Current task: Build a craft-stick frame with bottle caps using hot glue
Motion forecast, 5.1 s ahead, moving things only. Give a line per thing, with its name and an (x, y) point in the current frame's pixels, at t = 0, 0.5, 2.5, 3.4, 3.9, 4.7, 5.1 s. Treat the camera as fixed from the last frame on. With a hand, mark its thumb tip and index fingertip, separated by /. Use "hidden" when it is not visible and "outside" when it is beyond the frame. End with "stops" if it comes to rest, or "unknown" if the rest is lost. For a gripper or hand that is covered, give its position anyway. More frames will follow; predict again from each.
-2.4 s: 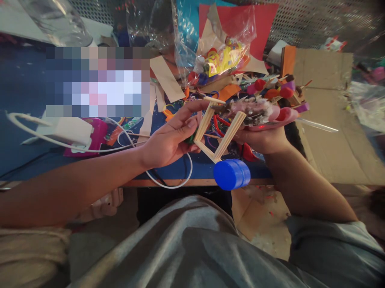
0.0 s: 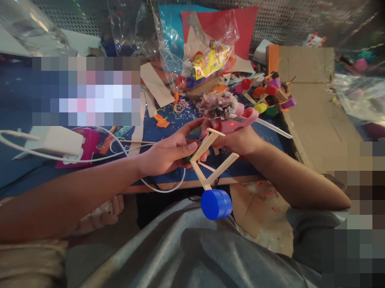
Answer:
craft-stick frame with bottle caps: (210, 168) (210, 160) (209, 138) (206, 137) (206, 139) stops
pink hot glue gun: (227, 114) (234, 108) (250, 105) (244, 111) (251, 114) (248, 115) (247, 112)
left hand: (202, 142)/(210, 120) (200, 138)/(205, 118) (201, 142)/(198, 126) (199, 143)/(198, 124) (201, 150)/(200, 125) (203, 155)/(204, 131) (204, 155)/(204, 132)
right hand: (206, 140)/(208, 134) (207, 136)/(218, 125) (214, 133)/(224, 125) (210, 143)/(219, 136) (215, 145)/(228, 136) (217, 149)/(229, 139) (220, 147)/(229, 139)

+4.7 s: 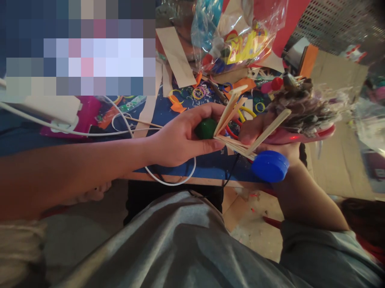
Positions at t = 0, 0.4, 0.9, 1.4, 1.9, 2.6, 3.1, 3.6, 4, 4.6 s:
craft-stick frame with bottle caps: (239, 140) (239, 138) (237, 129) (227, 118) (224, 119) (223, 120) (222, 120) (233, 113) (237, 149) (227, 156)
pink hot glue gun: (301, 118) (296, 114) (295, 105) (295, 103) (290, 102) (287, 102) (288, 102) (305, 97) (297, 101) (293, 106)
left hand: (232, 155)/(234, 126) (237, 155)/(235, 128) (232, 146)/(229, 123) (227, 135)/(217, 125) (227, 137)/(221, 124) (232, 138)/(223, 122) (232, 137)/(222, 125) (229, 122)/(214, 102) (237, 146)/(230, 127) (231, 161)/(224, 140)
right hand: (249, 150)/(257, 141) (250, 148)/(256, 141) (257, 133)/(264, 129) (246, 140)/(260, 119) (243, 134)/(252, 119) (242, 133)/(254, 117) (243, 133)/(254, 117) (318, 119)/(266, 117) (247, 136)/(254, 116) (232, 143)/(239, 129)

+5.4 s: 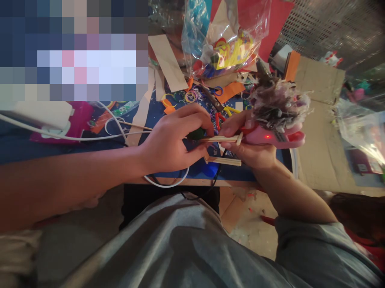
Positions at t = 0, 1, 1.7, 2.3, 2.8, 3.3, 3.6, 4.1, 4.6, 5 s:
craft-stick frame with bottle caps: (215, 150) (215, 161) (221, 168) (214, 166) (219, 164) (218, 159) stops
pink hot glue gun: (277, 117) hidden (272, 111) (275, 113) (280, 127) (260, 131) (258, 135) (245, 136) (258, 128) (255, 137)
left hand: (207, 144)/(210, 140) (217, 155)/(210, 152) (232, 151)/(216, 157) (229, 147)/(213, 157) (235, 147)/(213, 154) (234, 142)/(208, 148) (227, 142)/(209, 146) (223, 144)/(208, 152) stops

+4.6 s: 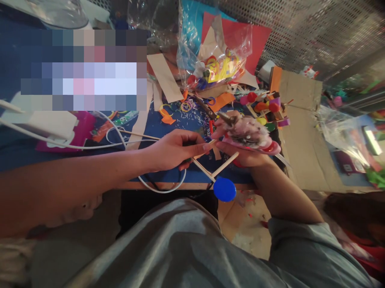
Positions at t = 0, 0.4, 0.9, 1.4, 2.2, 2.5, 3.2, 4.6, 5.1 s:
craft-stick frame with bottle caps: (209, 164) (210, 162) (211, 162) (209, 162) (211, 161) (210, 163) (208, 161) (211, 159) (213, 157)
pink hot glue gun: (247, 134) (244, 142) (246, 139) (253, 134) (253, 133) (255, 133) (255, 139) (257, 140) (259, 138)
left hand: (219, 148)/(204, 156) (217, 149)/(203, 155) (215, 147)/(204, 154) (219, 144)/(208, 147) (220, 154)/(212, 144) (221, 154)/(211, 145) (227, 149)/(209, 143) (223, 144)/(209, 145) (222, 140)/(207, 141)
right hand: (212, 146)/(215, 138) (218, 153)/(221, 142) (216, 149)/(224, 138) (214, 149)/(225, 139) (214, 145)/(226, 138) (216, 147)/(229, 137) (216, 153)/(233, 142) (217, 154)/(234, 142) (221, 156)/(235, 142)

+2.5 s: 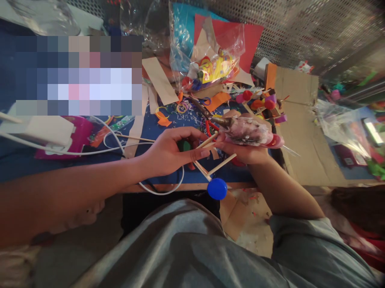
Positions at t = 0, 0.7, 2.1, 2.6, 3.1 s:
left hand: (216, 154)/(207, 146) (220, 149)/(205, 143) (217, 144)/(205, 145) (215, 140)/(203, 142) (213, 141)/(204, 141)
right hand: (212, 147)/(224, 137) (211, 154)/(227, 141) (213, 154)/(228, 141) (217, 156)/(230, 142) (213, 150)/(227, 137)

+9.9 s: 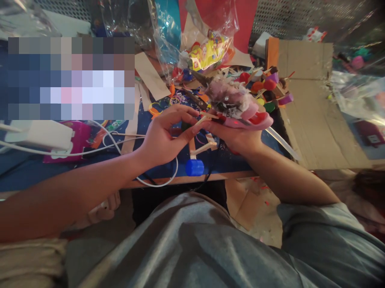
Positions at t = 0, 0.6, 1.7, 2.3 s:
craft-stick frame with bottle caps: (199, 142) (199, 144) (200, 149) (201, 150)
pink hot glue gun: (236, 104) (231, 106) (230, 109) (228, 110)
left hand: (208, 127)/(196, 130) (202, 130)/(197, 133) (198, 134)/(196, 137) (202, 135)/(197, 139)
right hand: (198, 125)/(207, 107) (196, 127)/(206, 106) (195, 129)/(206, 120) (195, 131)/(206, 118)

